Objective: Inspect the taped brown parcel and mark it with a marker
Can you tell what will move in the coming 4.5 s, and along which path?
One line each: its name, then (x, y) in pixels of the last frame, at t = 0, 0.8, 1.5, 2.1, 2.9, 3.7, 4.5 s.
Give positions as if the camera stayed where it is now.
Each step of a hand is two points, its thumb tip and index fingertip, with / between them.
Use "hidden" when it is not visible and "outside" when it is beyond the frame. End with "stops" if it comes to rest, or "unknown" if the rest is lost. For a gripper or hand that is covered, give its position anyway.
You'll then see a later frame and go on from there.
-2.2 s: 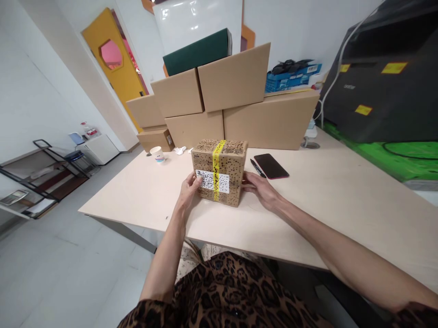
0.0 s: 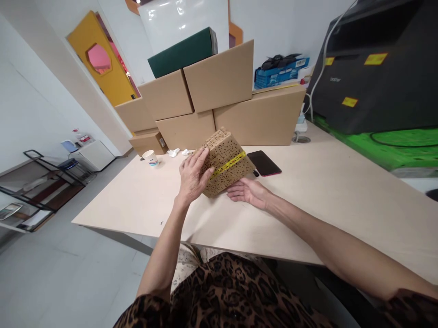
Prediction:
brown speckled parcel with yellow tape: (224, 164) (229, 172) (220, 173) (216, 163) (217, 171) (218, 175) (221, 181)
left hand: (215, 169)/(211, 150) (206, 163)/(196, 152) (190, 177)/(191, 172) (193, 180)/(189, 169) (173, 177)/(190, 173) (180, 179)/(188, 173) (186, 183)/(190, 169)
right hand: (234, 178)/(232, 183) (262, 153)/(249, 155) (251, 159)/(245, 161) (245, 165)/(242, 159) (234, 193)/(241, 152) (239, 175)/(240, 158) (237, 186)/(247, 150)

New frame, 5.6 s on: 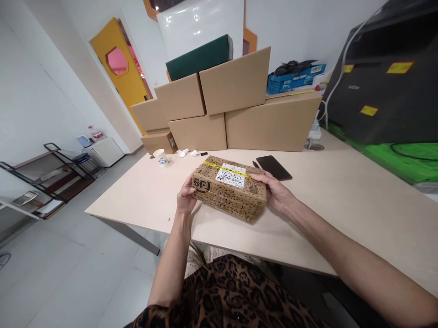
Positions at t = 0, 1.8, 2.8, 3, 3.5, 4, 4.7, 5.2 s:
brown speckled parcel with yellow tape: (229, 187) (238, 186) (243, 186) (244, 181) (230, 177) (238, 173) (222, 173) (221, 170)
right hand: (248, 174)/(250, 169) (261, 175)/(245, 169) (256, 166)/(253, 166) (264, 162)/(258, 161) (253, 170)/(245, 160) (263, 163)/(254, 161) (239, 179)/(239, 183) (252, 169)/(244, 170)

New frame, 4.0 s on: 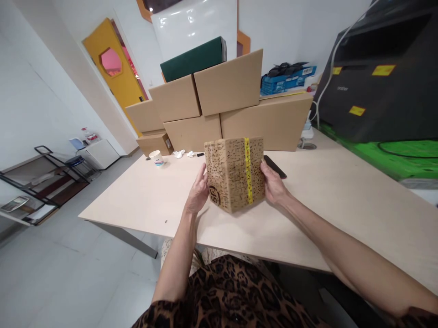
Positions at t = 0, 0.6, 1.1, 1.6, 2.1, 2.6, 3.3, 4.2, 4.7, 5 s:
brown speckled parcel with yellow tape: (235, 174) (219, 174) (217, 171) (229, 170) (222, 168) (222, 169) (223, 171) (222, 174) (221, 171) (223, 175)
black marker pen: hidden (254, 168) (254, 168) hidden hidden hidden hidden hidden (259, 174) (266, 165)
left hand: (206, 182)/(209, 164) (191, 173)/(207, 167) (183, 175)/(199, 166) (192, 174)/(218, 174) (191, 174)/(209, 174) (189, 176)/(187, 166) unknown
right hand: (258, 163)/(250, 162) (236, 179)/(236, 183) (248, 169)/(240, 171) (250, 174)/(243, 163) (250, 166)/(245, 162) (257, 165)/(253, 155) (255, 163)/(249, 161) (257, 163)/(250, 163) (262, 168)/(260, 169) (254, 178)/(251, 176)

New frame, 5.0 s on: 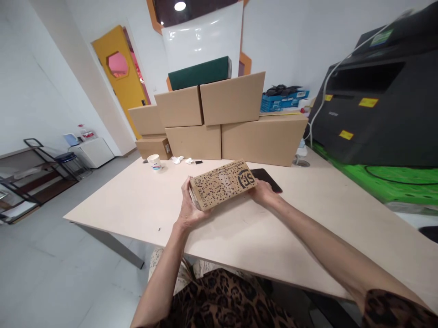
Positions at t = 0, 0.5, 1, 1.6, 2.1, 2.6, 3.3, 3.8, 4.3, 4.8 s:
black marker pen: (263, 179) (280, 161) (265, 165) (257, 170) (256, 175) (254, 172) (258, 169) (262, 168) (255, 169) (266, 167)
right hand: (250, 190)/(247, 188) (272, 166)/(276, 155) (269, 154)/(267, 162) (242, 171)/(246, 168) (233, 172)/(239, 176) (232, 171)/(239, 177) (238, 168)/(245, 175) (239, 166)/(246, 173) (232, 167)/(239, 174) (242, 166)/(249, 174)

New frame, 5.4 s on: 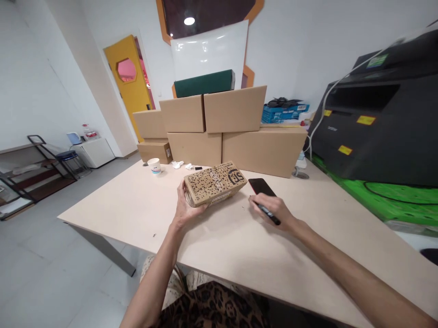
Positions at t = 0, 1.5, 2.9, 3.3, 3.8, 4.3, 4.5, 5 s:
black marker pen: (266, 211) (244, 225) stops
smartphone with red edge: (262, 189) (265, 175) (219, 179) (222, 179) (269, 186) (266, 196) stops
left hand: (208, 206)/(186, 178) (201, 203)/(193, 189) (220, 190)/(222, 182) (224, 192)/(226, 181) (182, 196)/(183, 186) (178, 194)/(177, 189) (179, 194)/(178, 189) (185, 193)/(182, 189)
right hand: (252, 205)/(251, 207) (266, 173)/(277, 184) (223, 181)/(223, 170) (226, 188)/(228, 174) (267, 187)/(276, 188) (264, 194)/(273, 196) (264, 200)/(275, 199) (269, 202)/(275, 202)

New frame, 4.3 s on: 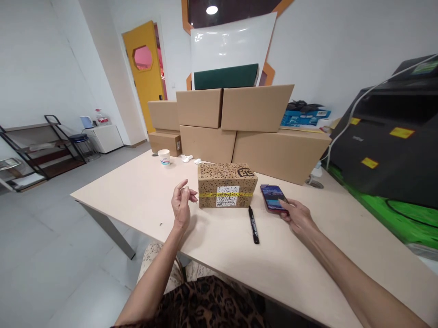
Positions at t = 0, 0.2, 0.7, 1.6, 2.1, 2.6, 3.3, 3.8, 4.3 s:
brown speckled parcel with yellow tape: (227, 185) (227, 185) (227, 185) (222, 182) (223, 179) (231, 181) (218, 178) (219, 175) (217, 174)
black marker pen: (253, 225) (253, 225) (253, 225) (253, 225) (253, 225) (253, 225) (253, 225) (252, 193) hidden
left hand: (188, 186)/(187, 181) (189, 186)/(187, 182) (194, 187)/(191, 182) (201, 183)/(201, 173) (186, 178)/(200, 186) (197, 192)/(205, 189) (193, 182)/(195, 193) (194, 182)/(198, 187) (197, 185)/(197, 176)
right hand: (273, 197)/(283, 200) (273, 203)/(284, 203) (277, 205)/(284, 207) (245, 185)/(242, 177) (258, 171)/(251, 169) (257, 171)/(251, 175) (244, 189)/(241, 189) (251, 198)/(247, 190) (238, 187)/(236, 176)

